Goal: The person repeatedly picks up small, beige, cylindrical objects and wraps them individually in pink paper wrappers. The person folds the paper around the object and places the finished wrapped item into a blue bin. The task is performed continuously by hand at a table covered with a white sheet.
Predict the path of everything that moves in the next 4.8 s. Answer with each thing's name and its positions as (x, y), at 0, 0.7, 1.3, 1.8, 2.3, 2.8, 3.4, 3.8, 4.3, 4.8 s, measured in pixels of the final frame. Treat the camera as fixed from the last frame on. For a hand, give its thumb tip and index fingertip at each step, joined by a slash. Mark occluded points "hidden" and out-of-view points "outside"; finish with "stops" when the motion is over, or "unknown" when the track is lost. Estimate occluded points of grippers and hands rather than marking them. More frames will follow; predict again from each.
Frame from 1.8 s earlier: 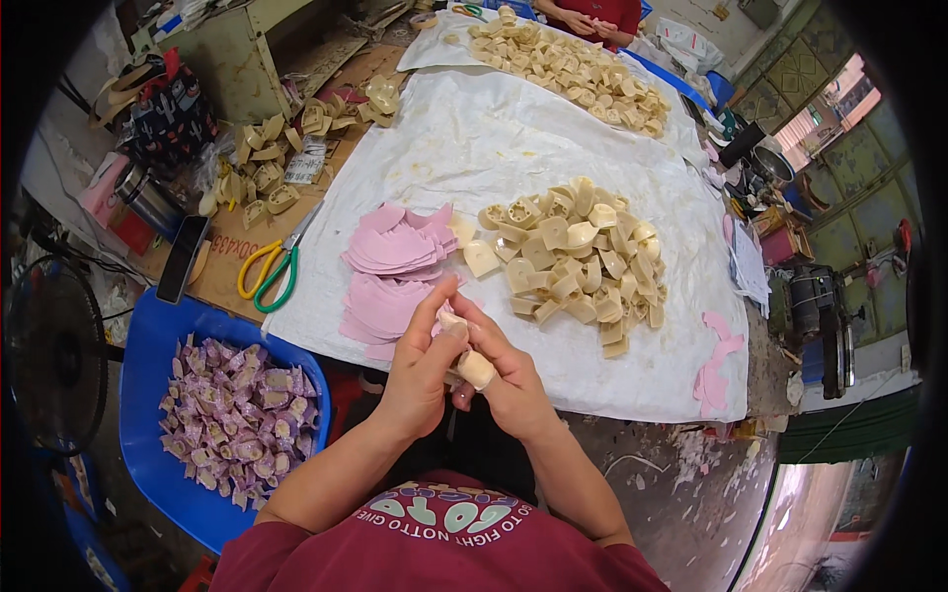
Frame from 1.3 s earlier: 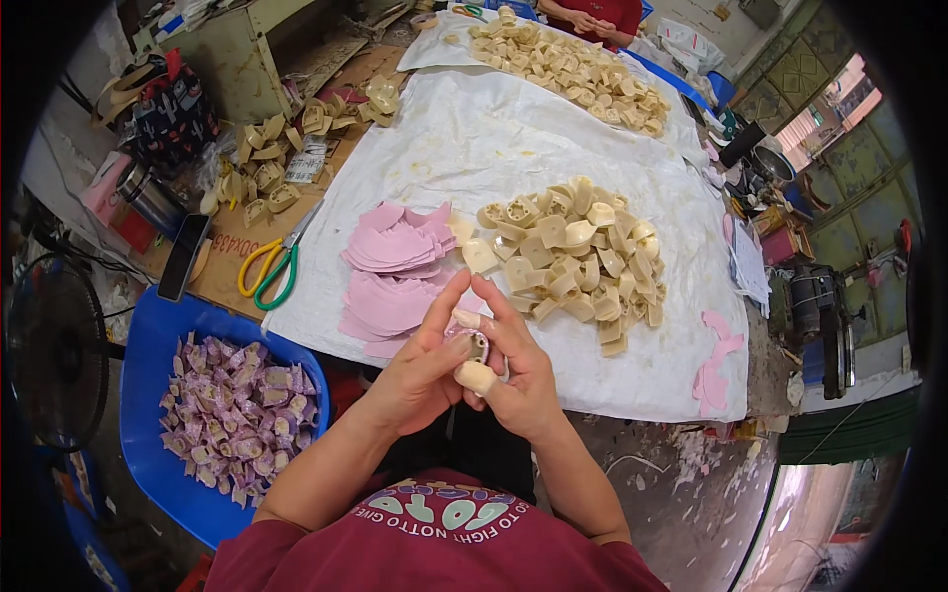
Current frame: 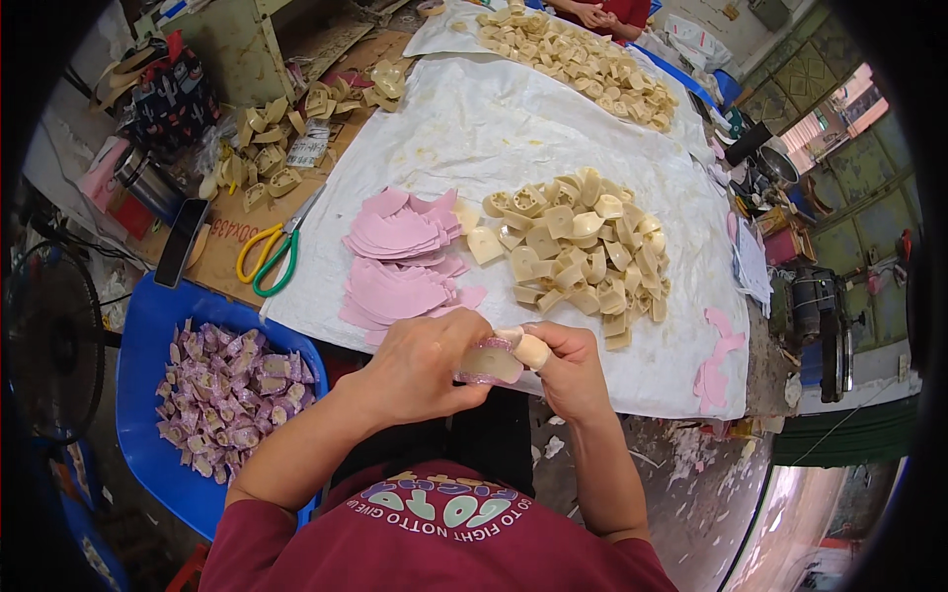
beige plastic piece covered in glittery pink wrapper: (490, 363) (495, 333) (492, 327) (500, 330) (503, 344) (505, 330) (338, 325) hidden hidden hidden
pink wrapper strip: hidden hidden hidden hidden hidden hidden hidden hidden (473, 250) (480, 271)
left hand: (479, 380)/(481, 336) (503, 349)/(476, 320) (499, 343)/(483, 309) (486, 331)/(494, 292) (493, 343)/(511, 308) (500, 341)/(495, 327) (349, 349)/(342, 322) (295, 352)/(267, 314) (415, 335)/(401, 308) (461, 255)/(486, 245)
right hand: (517, 344)/(500, 334) (516, 314)/(505, 297) (517, 325)/(502, 294) (519, 327)/(492, 347) (521, 327)/(498, 371) (521, 340)/(510, 324) (455, 338)/(464, 303) (399, 303)/(405, 289) (488, 278)/(491, 266) (557, 306)/(583, 274)

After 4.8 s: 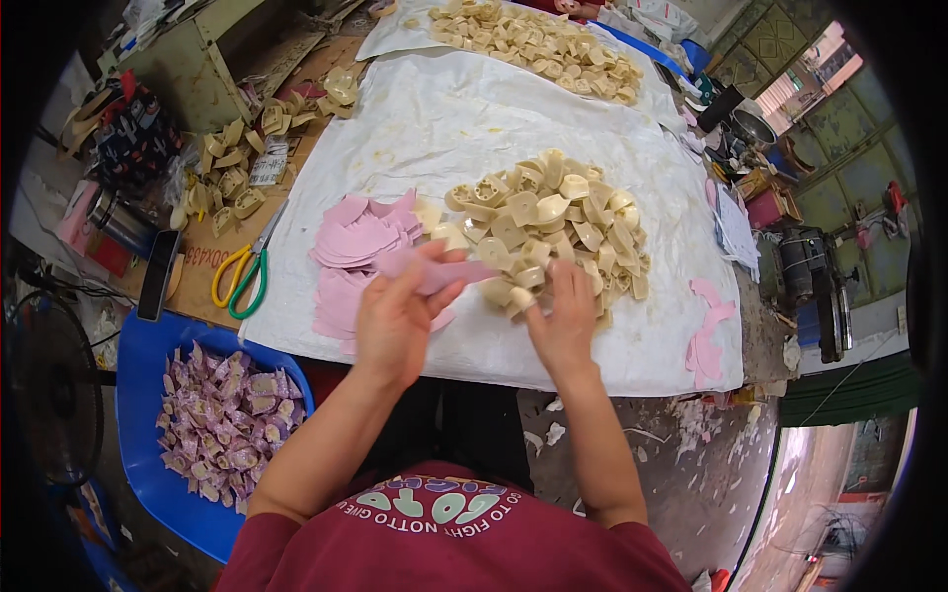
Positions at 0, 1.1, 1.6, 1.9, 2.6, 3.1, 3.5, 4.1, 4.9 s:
beige plastic heel-shaped piece: hidden (447, 319) (428, 343) (443, 338) (507, 287) (447, 369) (445, 370) (450, 343) (455, 343)
pink wrapper strip: (437, 271) (416, 263) (394, 267) (392, 271) (431, 320) (415, 325) (401, 328) (425, 315) (440, 334)
left hand: (414, 258)/(441, 243) (403, 262)/(427, 234) (390, 268)/(408, 236) (385, 271)/(410, 242) (408, 304)/(439, 293) (399, 320)/(442, 303) (393, 316)/(439, 304) (419, 324)/(441, 315) (443, 342)/(457, 287)
right hand: (528, 295)/(550, 260) (441, 343)/(452, 300) (436, 353)/(429, 310) (441, 356)/(452, 308) (503, 306)/(509, 271) (461, 373)/(468, 350) (456, 375)/(468, 353) (477, 358)/(478, 338) (479, 351)/(471, 335)

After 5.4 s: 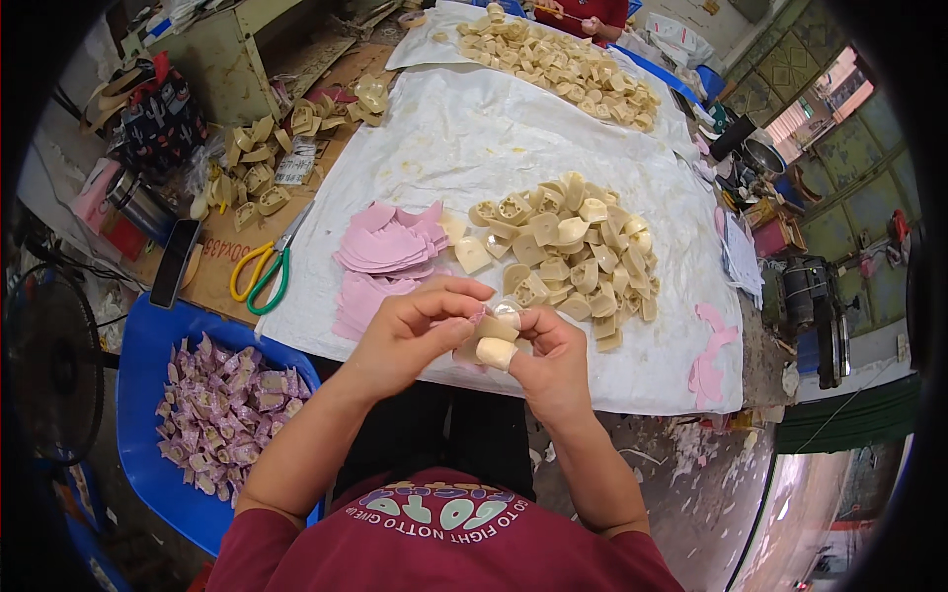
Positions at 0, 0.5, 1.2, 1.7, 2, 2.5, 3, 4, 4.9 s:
beige plastic heel-shaped piece: (489, 337) (489, 339) (479, 367) (485, 329) (480, 332) (478, 353) (474, 342) (461, 327) (485, 345)
pink wrapper strip: (477, 320) (475, 332) (506, 349) (489, 320) (483, 327) (468, 350) hidden hidden (472, 336)
left hand: (468, 327)/(486, 313) (476, 352)/(480, 336) (461, 388)/(470, 377) (471, 345)/(475, 337) (467, 345)/(469, 335) (479, 343)/(473, 334) (467, 339)/(465, 318) (451, 307)/(455, 267) (476, 356)/(465, 271)
right hand: (490, 346)/(496, 328) (491, 347)/(501, 329) (533, 356)/(511, 338) (494, 351)/(494, 317) (487, 348)/(496, 329) (499, 347)/(493, 330) (496, 340)/(496, 330) (466, 325)/(462, 289) (486, 356)/(472, 310)

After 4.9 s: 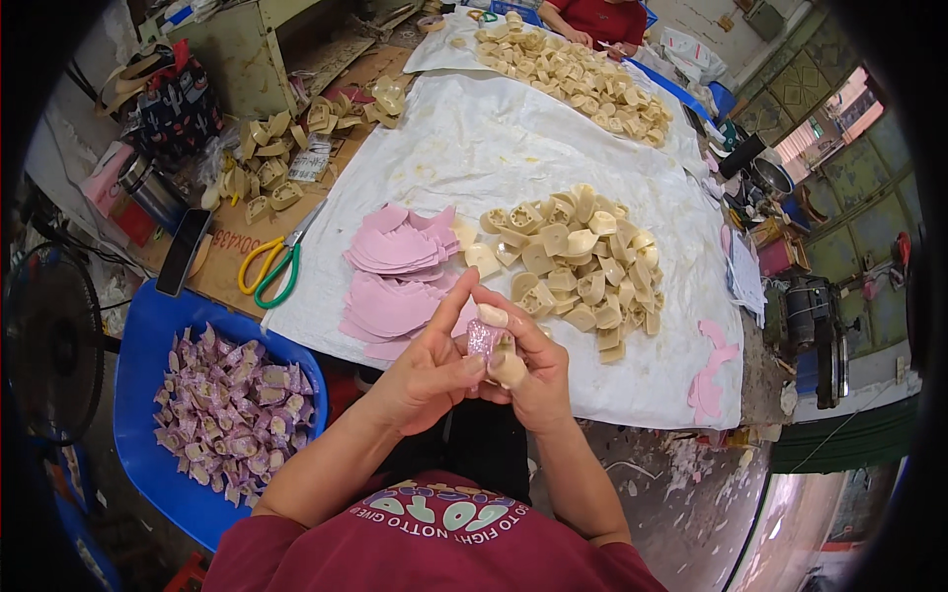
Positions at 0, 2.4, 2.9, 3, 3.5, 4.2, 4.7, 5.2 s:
beige plastic heel-shaped piece: (492, 351) (482, 339) (495, 356) (496, 343) (488, 358) (476, 358) (475, 348) (416, 393)
pink wrapper strip: (480, 342) (479, 328) (488, 341) (490, 339) (483, 358) (474, 358) (465, 342) (413, 390)
left hand: (484, 361)/(475, 277) (473, 346)/(471, 297) (490, 352)/(497, 321) (501, 348)/(504, 312) (490, 380)/(494, 349) (483, 374)/(482, 349) (472, 358)/(475, 337) (421, 403)/(422, 387)
right hand: (492, 362)/(480, 317) (496, 344)/(475, 346) (515, 333)/(489, 359) (523, 321)/(496, 352) (504, 365)/(502, 354) (502, 356)/(500, 355) (496, 367)/(490, 363) (436, 411)/(442, 405)

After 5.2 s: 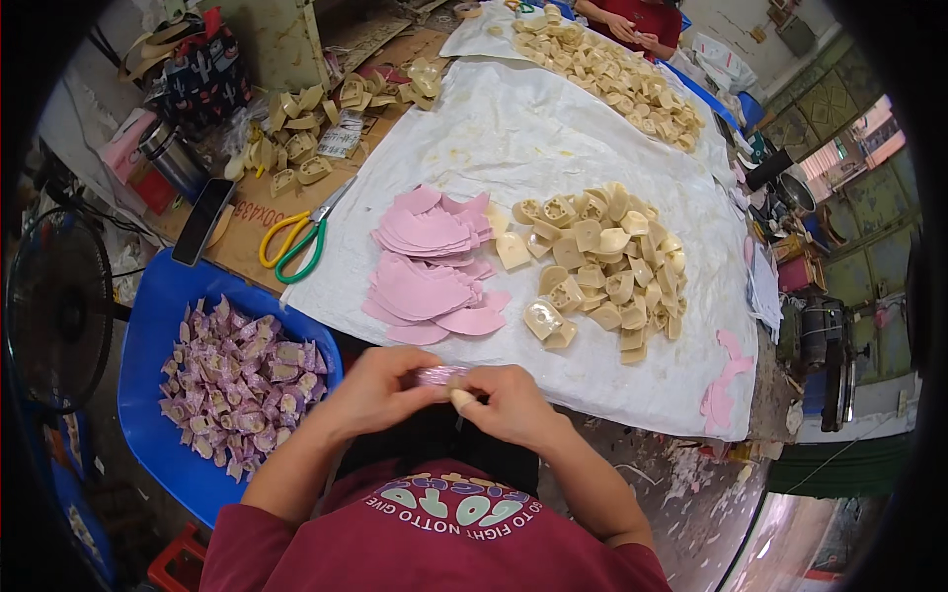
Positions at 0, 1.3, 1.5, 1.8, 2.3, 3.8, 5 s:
beige plastic heel-shaped piece: (542, 318) (542, 318) (542, 318) (542, 318) (576, 320) (480, 357) (515, 344)
pink wrapper strip: hidden (455, 261) (554, 251) (462, 318) (490, 283) (495, 285) (478, 312)
left hand: (444, 390)/(445, 374) (406, 309)/(404, 255) (377, 297)/(364, 254) (465, 319)/(481, 308) (466, 264)/(488, 263) (469, 266)/(498, 263) (489, 311)/(520, 299)
right hand: (457, 399)/(462, 394) (477, 279)/(479, 271) (559, 288)/(564, 279) (492, 353)/(501, 333) (588, 322)/(592, 303) (483, 372)/(498, 331) (524, 357)/(547, 342)

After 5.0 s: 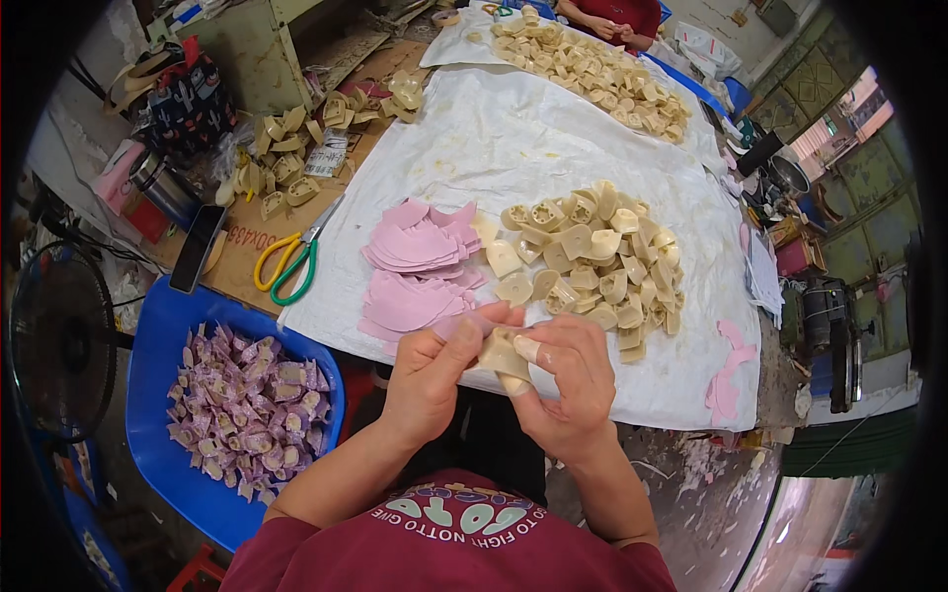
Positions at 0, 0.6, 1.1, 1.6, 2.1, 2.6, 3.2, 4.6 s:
beige plastic heel-shaped piece: (504, 354) (512, 355) (505, 355) (519, 348) (517, 349) (505, 376) (517, 358) (495, 350)
pink wrapper strip: (465, 324) hidden hidden (502, 341) (518, 347) (537, 355) (500, 349) (497, 332)
left hand: (475, 323)/(506, 309) (495, 354)/(504, 336) (496, 352)/(513, 301) (497, 338)/(515, 325) (502, 331)/(507, 330) (491, 392)/(493, 382) (488, 371)/(515, 366) (495, 350)/(492, 339)
right hand: (514, 366)/(535, 350) (524, 368)/(529, 348) (524, 367)/(522, 348) (520, 354)/(527, 342) (513, 358)/(522, 350) (550, 374)/(560, 304) (533, 381)/(532, 346) (522, 354)/(525, 342)

